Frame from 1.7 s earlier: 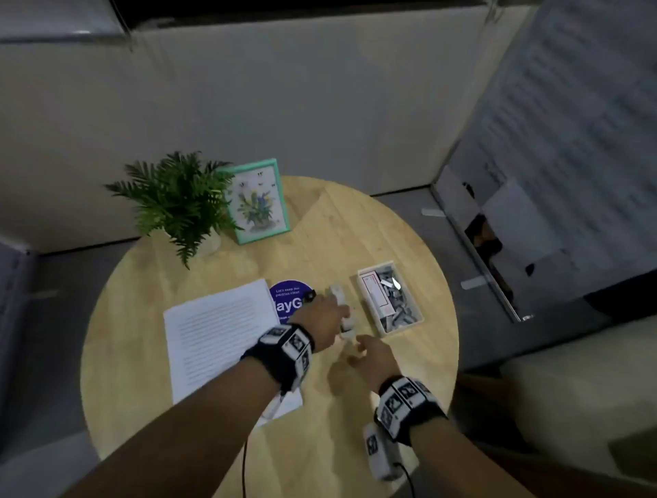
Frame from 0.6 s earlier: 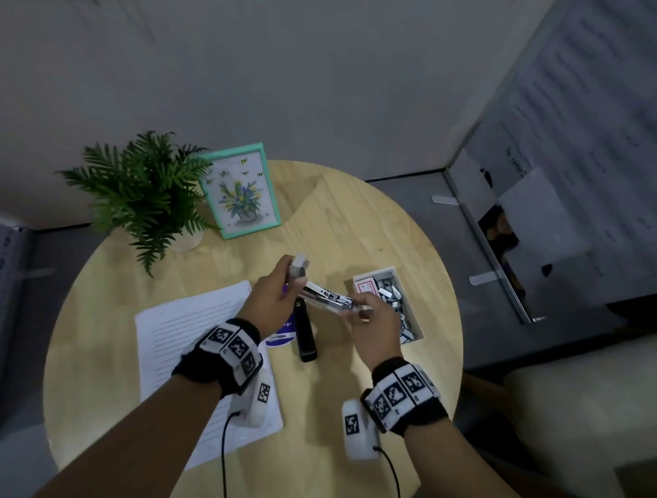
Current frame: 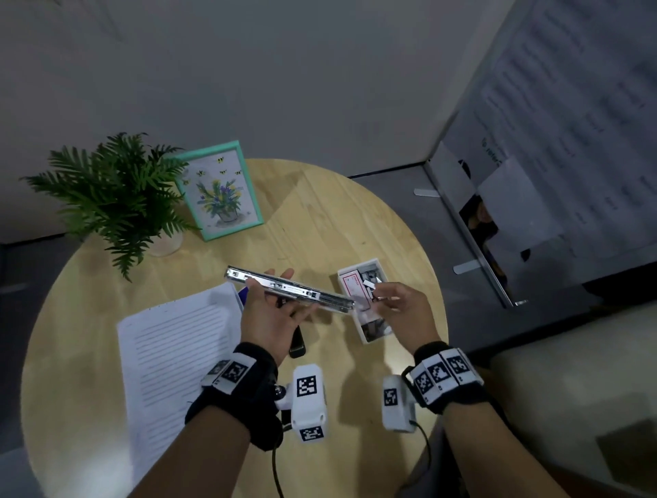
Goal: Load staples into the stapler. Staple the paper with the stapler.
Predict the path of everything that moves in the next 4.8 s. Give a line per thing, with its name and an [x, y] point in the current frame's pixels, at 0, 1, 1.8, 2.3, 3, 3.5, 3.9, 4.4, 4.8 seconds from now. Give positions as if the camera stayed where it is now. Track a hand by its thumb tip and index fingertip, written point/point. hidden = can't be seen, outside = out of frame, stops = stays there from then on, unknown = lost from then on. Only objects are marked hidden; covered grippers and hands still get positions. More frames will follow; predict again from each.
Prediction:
white stapler: [291, 290] [270, 305] [262, 310] [258, 312] [258, 307] [264, 301] [276, 305] [269, 348] [247, 344]
strip of staples: [371, 286] [369, 289] [323, 309] [319, 310] [320, 302] hidden hidden hidden hidden
left hand: [257, 278]/[281, 275] [235, 294]/[261, 289] [230, 303]/[263, 292] [226, 306]/[259, 293] [217, 300]/[247, 289] [221, 290]/[246, 279] [238, 285]/[248, 272] [268, 343]/[281, 316] [186, 314]/[192, 294]
right hand: [374, 308]/[372, 293] [366, 304]/[369, 302] [322, 311]/[317, 305] [316, 313]/[310, 306] [330, 316]/[322, 302] [332, 289]/[313, 295] [328, 302]/[314, 301] [282, 307]/[265, 335] [244, 343]/[251, 335]

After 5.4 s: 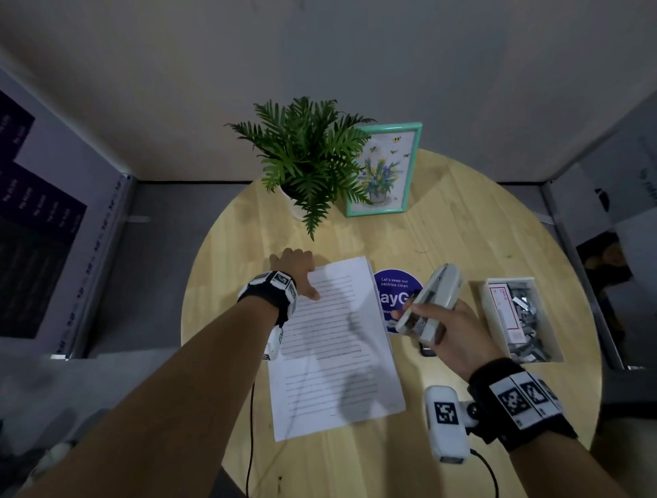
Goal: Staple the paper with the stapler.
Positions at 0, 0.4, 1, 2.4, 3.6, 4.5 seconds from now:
white stapler: [432, 303] [437, 301] [400, 230] [390, 267] [430, 357] [466, 399]
paper printed with lines of text: [334, 349] [330, 348] [320, 378] [308, 478] [381, 326] [370, 339]
left hand: [320, 296]/[309, 268] [300, 281]/[304, 274] [329, 313]/[319, 264] [361, 361]/[326, 298] [353, 351]/[371, 336] [389, 396]/[398, 373]
right hand: [414, 312]/[410, 297] [439, 274]/[428, 282] [374, 205]/[384, 205] [360, 218]/[361, 242] [370, 324]/[389, 324] [405, 348]/[426, 341]

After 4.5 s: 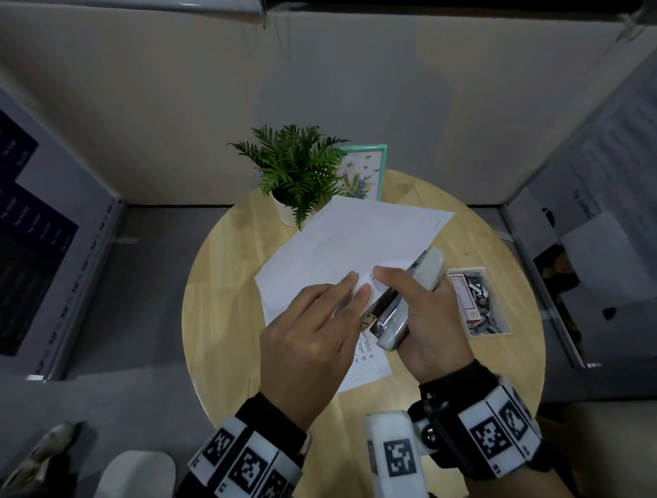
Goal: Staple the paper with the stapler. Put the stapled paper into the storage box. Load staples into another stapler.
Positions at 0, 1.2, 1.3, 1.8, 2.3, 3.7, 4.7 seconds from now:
white stapler: [409, 298] [443, 298] [432, 295] [432, 304] [432, 313] stops
paper printed with lines of text: [344, 255] [340, 266] [343, 269] [331, 276] [150, 208] [197, 350] hidden
left hand: [359, 304]/[365, 291] [296, 229]/[306, 238] [297, 229]/[307, 237] [289, 219]/[299, 227] [65, 228]/[51, 214] [145, 333]/[144, 330] [407, 318]/[412, 308]
right hand: [369, 274]/[383, 266] [437, 288]/[450, 288] [429, 294]/[437, 292] [403, 251]/[382, 264] [224, 270]/[218, 257] [161, 385]/[166, 388] [428, 324]/[434, 330]

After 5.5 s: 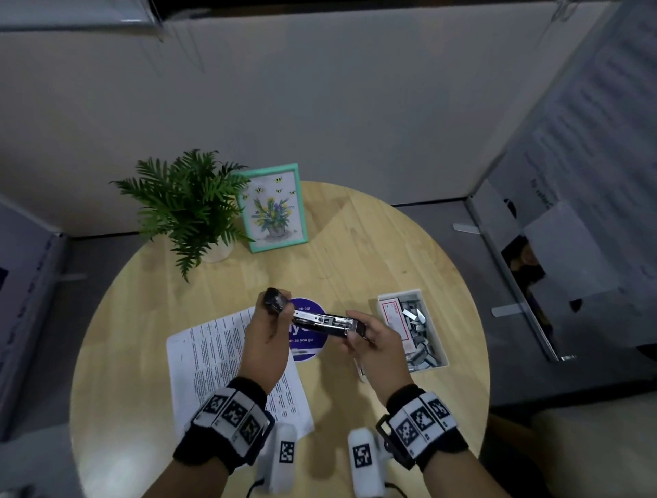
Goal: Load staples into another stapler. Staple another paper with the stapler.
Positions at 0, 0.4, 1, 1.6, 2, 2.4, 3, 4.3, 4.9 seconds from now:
black stapler: [311, 319] [307, 325] [303, 334] [309, 333] [318, 331] [316, 328] [313, 333] [338, 329] [329, 358]
strip of staples: hidden hidden hidden [433, 337] [396, 331] [368, 333] [365, 336] hidden hidden
left hand: [288, 305]/[293, 301] [266, 306]/[300, 306] [264, 314]/[295, 317] [269, 313]/[301, 315] [276, 315]/[309, 313] [272, 314]/[308, 311] [266, 317]/[305, 313] [321, 302]/[328, 291] [326, 360]/[336, 319]
right hand: [347, 339]/[344, 318] [363, 348]/[359, 330] [431, 350]/[422, 347] [433, 345]/[435, 345] [392, 345]/[400, 334] [366, 341]/[368, 331] [358, 348]/[355, 329] [362, 331]/[340, 336] [327, 346]/[315, 357]

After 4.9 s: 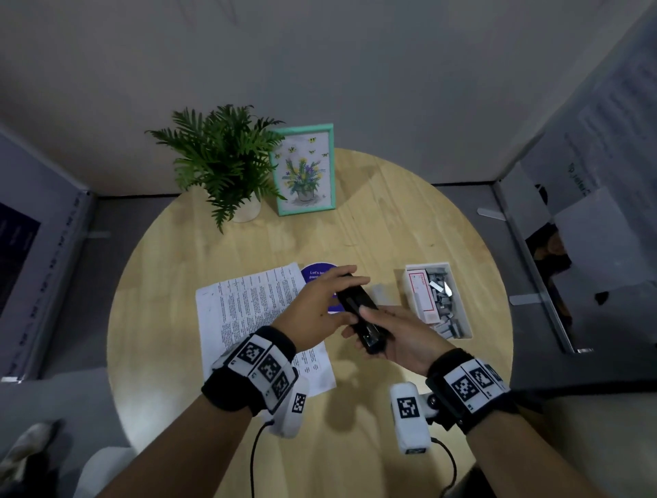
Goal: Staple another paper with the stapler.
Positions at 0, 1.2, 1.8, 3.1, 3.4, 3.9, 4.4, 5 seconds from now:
black stapler: [361, 315] [315, 263] [363, 254] [302, 229] [307, 220] [358, 231] [340, 267] [340, 263]
paper printed with a table: [260, 331] [256, 338] [268, 316] [301, 327] [294, 324] [281, 301] [300, 262] [308, 259]
left hand: [357, 318]/[370, 279] [223, 308]/[225, 310] [219, 301]/[216, 297] [260, 285]/[270, 274] [282, 290]/[287, 279] [262, 270]/[267, 259] [282, 302]/[292, 270] [289, 288]/[299, 260]
right hand: [361, 303]/[345, 315] [292, 274]/[295, 266] [335, 255]/[345, 255] [279, 189]/[295, 221] [288, 189]/[304, 222] [339, 200]/[349, 204] [312, 254]/[325, 252] [309, 251]/[324, 247]

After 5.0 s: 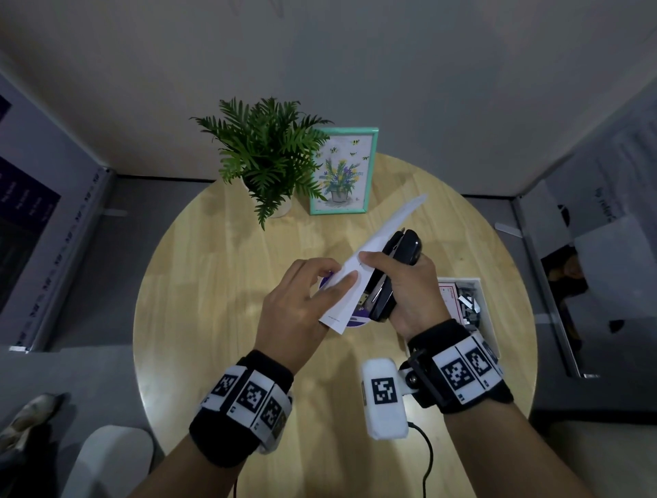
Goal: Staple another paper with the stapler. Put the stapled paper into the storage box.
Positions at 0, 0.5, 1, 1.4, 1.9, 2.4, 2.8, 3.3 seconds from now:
black stapler: [391, 274] [387, 269] [401, 292] [380, 310] [377, 328] [377, 328] hidden hidden
paper printed with a table: [359, 267] [355, 269] [267, 268] [255, 286] [176, 251] outside [105, 351] [173, 354]
left hand: [338, 294]/[352, 267] [333, 285]/[350, 266] [204, 247]/[197, 247] [185, 275]/[182, 272] [87, 271]/[79, 270] outside [51, 342]/[57, 333] [153, 338]/[154, 339]
right hand: [358, 258]/[373, 255] [356, 251]/[372, 251] [390, 285]/[403, 274] [377, 318]/[380, 311] [216, 327]/[215, 314] [23, 358]/[28, 350] [116, 399]/[130, 406] [178, 388]/[187, 390]

